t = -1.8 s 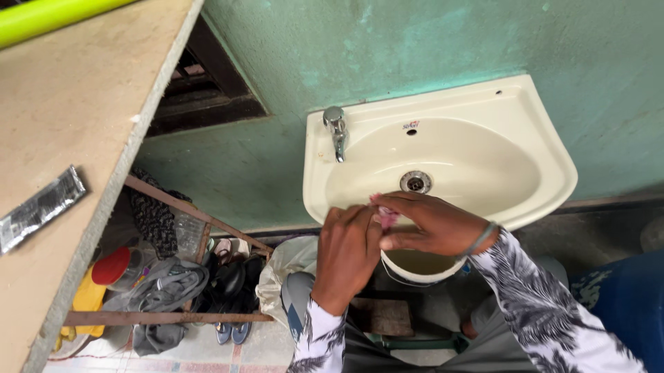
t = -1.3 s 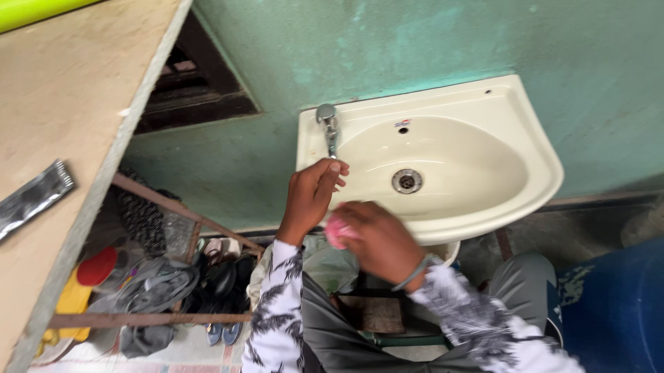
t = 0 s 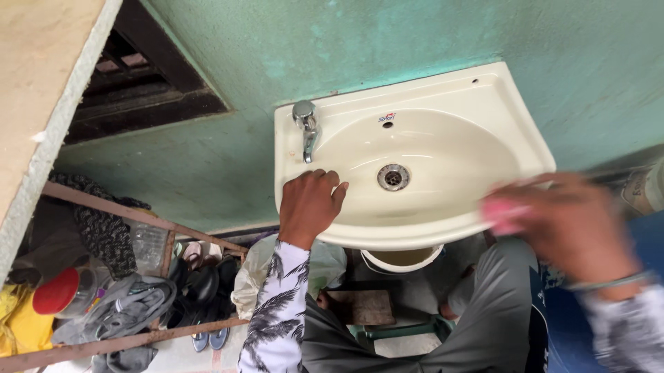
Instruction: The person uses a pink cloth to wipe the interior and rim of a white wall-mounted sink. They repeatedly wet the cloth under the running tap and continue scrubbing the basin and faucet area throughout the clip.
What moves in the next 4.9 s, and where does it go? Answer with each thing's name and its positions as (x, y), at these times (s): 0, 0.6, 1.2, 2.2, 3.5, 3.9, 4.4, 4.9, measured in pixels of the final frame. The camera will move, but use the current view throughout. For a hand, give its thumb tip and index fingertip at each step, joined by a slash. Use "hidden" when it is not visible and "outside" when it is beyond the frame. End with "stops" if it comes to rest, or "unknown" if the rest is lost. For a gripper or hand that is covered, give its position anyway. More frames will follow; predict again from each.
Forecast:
pink cloth: (503, 213) (406, 239) (496, 199) (532, 190) (515, 99) (532, 106) (561, 172) (552, 203)
right hand: (498, 222)/(493, 206) (419, 246)/(402, 226) (491, 209)/(483, 189) (533, 198)/(530, 178) (513, 105)/(508, 82) (527, 110)/(528, 97) (564, 168)/(569, 158) (552, 196)/(566, 188)

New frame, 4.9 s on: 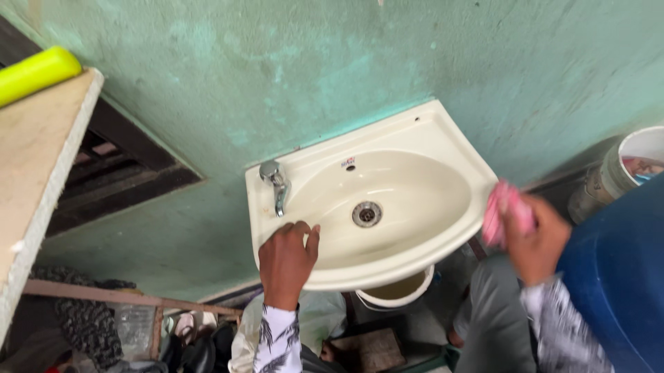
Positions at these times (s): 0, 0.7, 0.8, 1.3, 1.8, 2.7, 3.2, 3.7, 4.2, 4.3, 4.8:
pink cloth: (505, 212) (433, 258) (488, 223) (435, 271) (512, 198) (354, 297) (345, 280) (374, 258) (368, 261) (359, 263) (347, 265)
left hand: (315, 228)/(306, 236) (317, 227)/(311, 232) (318, 227)/(310, 234) (317, 227)/(308, 235) (317, 225)/(310, 234) (366, 317)/(343, 288) (354, 307)/(337, 275) (366, 282)/(368, 247) (330, 271)/(343, 248) (306, 242)/(312, 231) (292, 216)/(292, 214)
right hand: (503, 207)/(514, 197) (437, 259)/(437, 257) (493, 216)/(496, 218) (429, 271)/(427, 266) (507, 196)/(521, 194) (381, 333)/(365, 291) (455, 261)/(446, 244) (428, 272)/(423, 251) (375, 284)/(368, 239) (372, 276)/(363, 241) (356, 285)/(335, 270)

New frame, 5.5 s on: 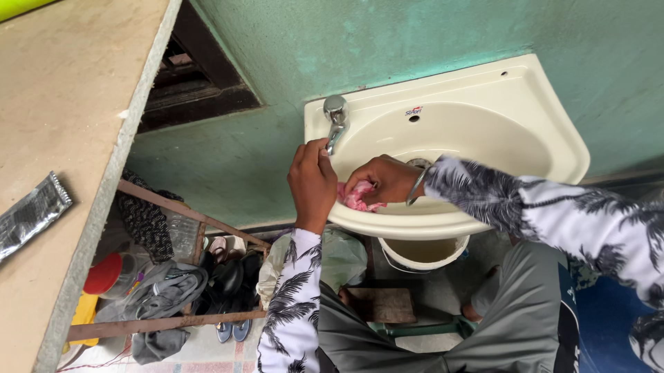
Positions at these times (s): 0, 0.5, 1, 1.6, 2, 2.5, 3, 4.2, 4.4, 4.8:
pink cloth: (358, 196) (404, 197) (425, 200) (426, 200) (359, 197) (369, 192) (417, 200) (481, 188) (460, 188) (460, 196)
right hand: (367, 203)/(352, 195) (403, 203)/(411, 205) (433, 204)/(423, 207) (437, 206)/(430, 204) (372, 202)/(358, 198) (373, 198)/(365, 196) (420, 199)/(427, 204) (480, 186)/(482, 182) (456, 179)/(463, 182) (463, 201)/(465, 197)

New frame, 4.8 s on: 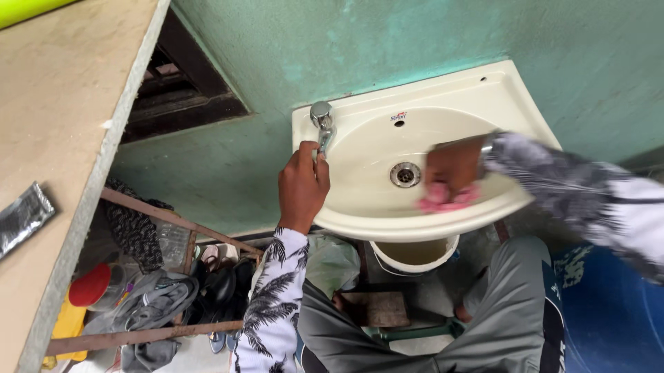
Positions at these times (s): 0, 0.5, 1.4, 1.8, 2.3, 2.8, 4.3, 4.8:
pink cloth: (446, 198) (409, 201) (456, 199) (408, 189) (452, 174) (491, 186) (430, 178) (365, 140)
left hand: (322, 158)/(317, 149) (323, 158)/(315, 151) (318, 161)/(311, 152) (320, 162)/(312, 153) (319, 162)/(310, 151) (323, 166)/(312, 151) (320, 173)/(308, 153) (315, 173)/(308, 149)
right hand: (449, 203)/(451, 199) (413, 203)/(401, 202) (455, 200)/(458, 196) (419, 194)/(422, 193) (454, 172)/(449, 164) (481, 181)/(483, 173) (416, 170)/(414, 160) (372, 142)/(368, 141)

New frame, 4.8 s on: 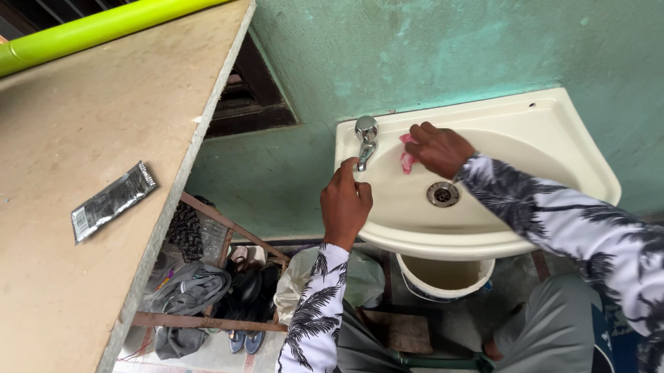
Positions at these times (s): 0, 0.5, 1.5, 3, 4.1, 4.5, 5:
pink cloth: (408, 154) (401, 173) (406, 193) (415, 199) (390, 185) (387, 211) (384, 203)
left hand: (358, 182)/(355, 158) (359, 184)/(355, 161) (360, 184)/(355, 161) (356, 181)/(355, 161) (353, 162)/(359, 160) stops
right hand: (415, 157)/(411, 156) (416, 174)/(404, 170) (422, 189)/(410, 179) (410, 199)/(414, 198) (386, 192)/(392, 179) (393, 215)/(391, 201) (381, 209)/(377, 194)

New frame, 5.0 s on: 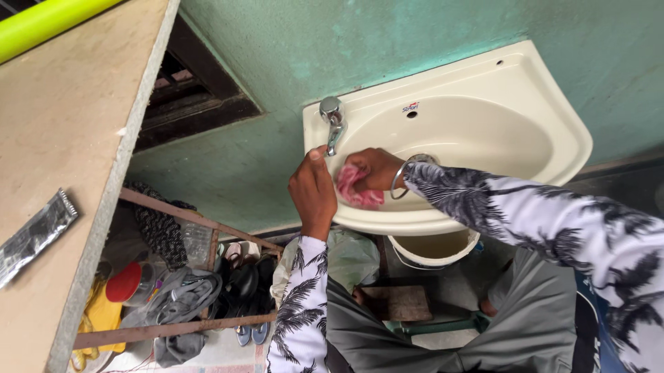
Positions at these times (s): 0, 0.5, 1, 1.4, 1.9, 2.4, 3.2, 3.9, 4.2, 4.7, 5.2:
pink cloth: (357, 188) (375, 182) (409, 198) (368, 196) (437, 191) (472, 187) (473, 177) (480, 167) (420, 175) (456, 176) (516, 178)
left hand: (314, 151)/(326, 148) (317, 151)/(326, 150) (323, 152)/(327, 151) (335, 151)/(325, 149) (351, 160)/(328, 140) (357, 162)/(345, 153) (349, 164)/(341, 158) (354, 165)/(342, 158) stops
right hand: (354, 193)/(350, 178) (385, 191)/(378, 180) (408, 209)/(403, 197) (381, 203)/(373, 193) (432, 191)/(431, 192) (470, 193)/(464, 189) (476, 175)/(480, 172) (484, 165)/(483, 162) (433, 177)/(424, 173) (461, 179)/(458, 177) (512, 193)/(494, 179)

